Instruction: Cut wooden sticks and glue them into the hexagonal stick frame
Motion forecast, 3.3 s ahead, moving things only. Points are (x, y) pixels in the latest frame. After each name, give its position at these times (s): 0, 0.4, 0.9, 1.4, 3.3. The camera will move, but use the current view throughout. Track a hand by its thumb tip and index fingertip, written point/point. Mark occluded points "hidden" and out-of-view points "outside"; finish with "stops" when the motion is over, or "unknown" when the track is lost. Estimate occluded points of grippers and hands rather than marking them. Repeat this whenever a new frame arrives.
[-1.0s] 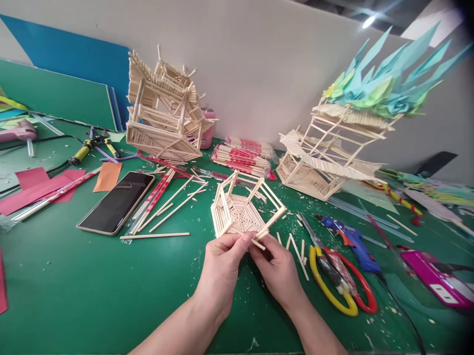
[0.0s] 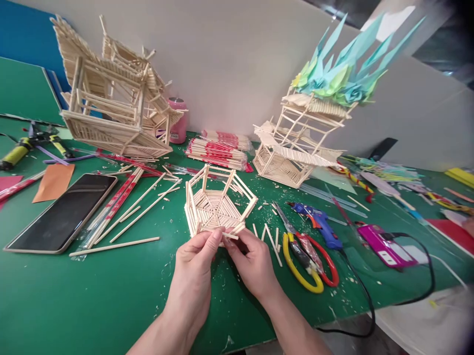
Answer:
hexagonal wooden stick frame: (218, 205) (217, 203) (218, 201) (218, 201) (223, 215)
left hand: (224, 228)/(228, 229) (222, 227)/(227, 230) (222, 224)/(226, 229) (220, 223)/(226, 229) (241, 313)/(226, 351)
right hand: (226, 238)/(218, 233) (226, 238)/(218, 237) (226, 238)/(218, 235) (226, 238)/(217, 231) outside

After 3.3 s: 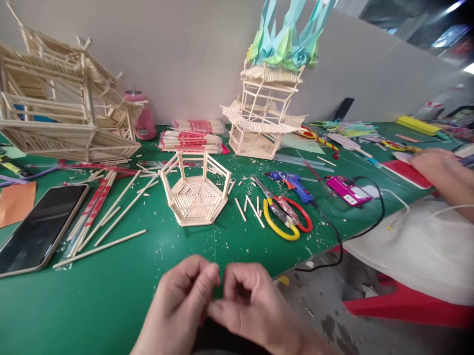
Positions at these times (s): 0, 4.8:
right hand: (201, 317)/(233, 315) (293, 205)/(285, 218)

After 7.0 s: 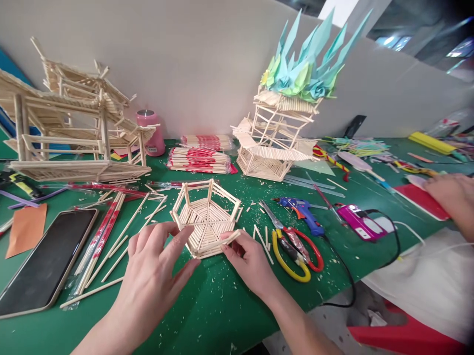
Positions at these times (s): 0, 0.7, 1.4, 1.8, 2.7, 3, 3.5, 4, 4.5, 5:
hexagonal wooden stick frame: (206, 221) (204, 213) (204, 204) (204, 205) (198, 222) (199, 222) (200, 218) stops
left hand: (191, 250)/(193, 226) (198, 227)/(201, 237) (201, 207)/(200, 224) (198, 205)/(197, 227) (181, 269)/(176, 268) (201, 272)/(210, 261) (205, 243)/(203, 259) (209, 244)/(204, 262) stops
right hand: (225, 244)/(220, 245) (223, 225)/(219, 228) (223, 216)/(221, 226) (221, 217)/(220, 229) (214, 244)/(209, 251) (223, 255)/(216, 243) (297, 240)/(295, 232) (215, 249)/(213, 245) (227, 249)/(222, 234) (294, 239)/(293, 234)

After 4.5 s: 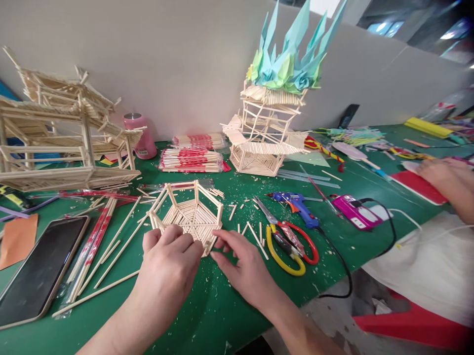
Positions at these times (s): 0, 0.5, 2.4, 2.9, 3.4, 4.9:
short wooden stick: hidden hidden (199, 247) (198, 247) (210, 278) (219, 316)
scissors with red and yellow handles: (284, 238) (280, 237) (240, 329) (236, 320) (251, 345) outside
left hand: (196, 246)/(198, 260) (195, 245)/(197, 260) (197, 247)/(195, 262) (190, 252)/(196, 262) (202, 290)/(211, 285) (210, 329)/(221, 329)
right hand: (217, 247)/(212, 232) (287, 233)/(286, 228) outside/(228, 346) outside/(226, 344) (234, 310)/(231, 330) (238, 319)/(242, 350)

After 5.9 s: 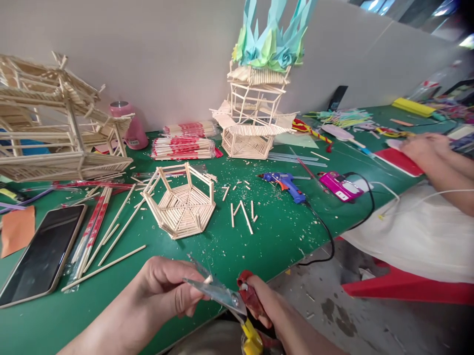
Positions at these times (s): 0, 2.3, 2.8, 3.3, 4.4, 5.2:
short wooden stick: (204, 283) (202, 272) (203, 284) (205, 278) (202, 269) (207, 270)
scissors with red and yellow handles: (246, 316) (239, 303) (241, 306) hidden (244, 303) (245, 299)
left hand: (203, 284)/(214, 308) (204, 278)/(210, 299) (201, 283)/(210, 296) (204, 276)/(214, 303) (213, 266)/(210, 297) (213, 273)/(225, 281)
right hand: (234, 285)/(242, 303) (226, 297)/(227, 294) (233, 307)/(233, 296) unknown

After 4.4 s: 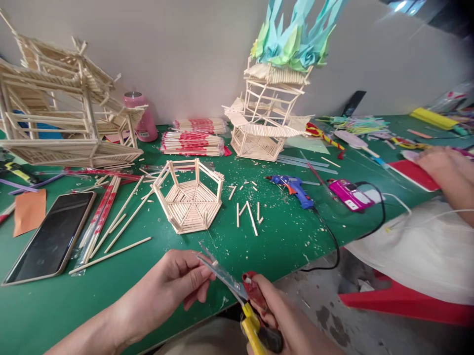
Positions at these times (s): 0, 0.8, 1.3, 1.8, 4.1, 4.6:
short wooden stick: (210, 267) (215, 269) (216, 269) (217, 275) (223, 267) (226, 258)
scissors with red and yellow handles: (247, 305) (248, 300) (250, 305) (251, 310) hidden (254, 297)
left hand: (221, 265)/(216, 295) (222, 273)/(233, 281) (223, 274)/(236, 287) (220, 280)/(226, 305) (221, 266)/(228, 286) (216, 264)/(227, 275)
right hand: (245, 342)/(238, 294) (253, 343)/(240, 275) unknown

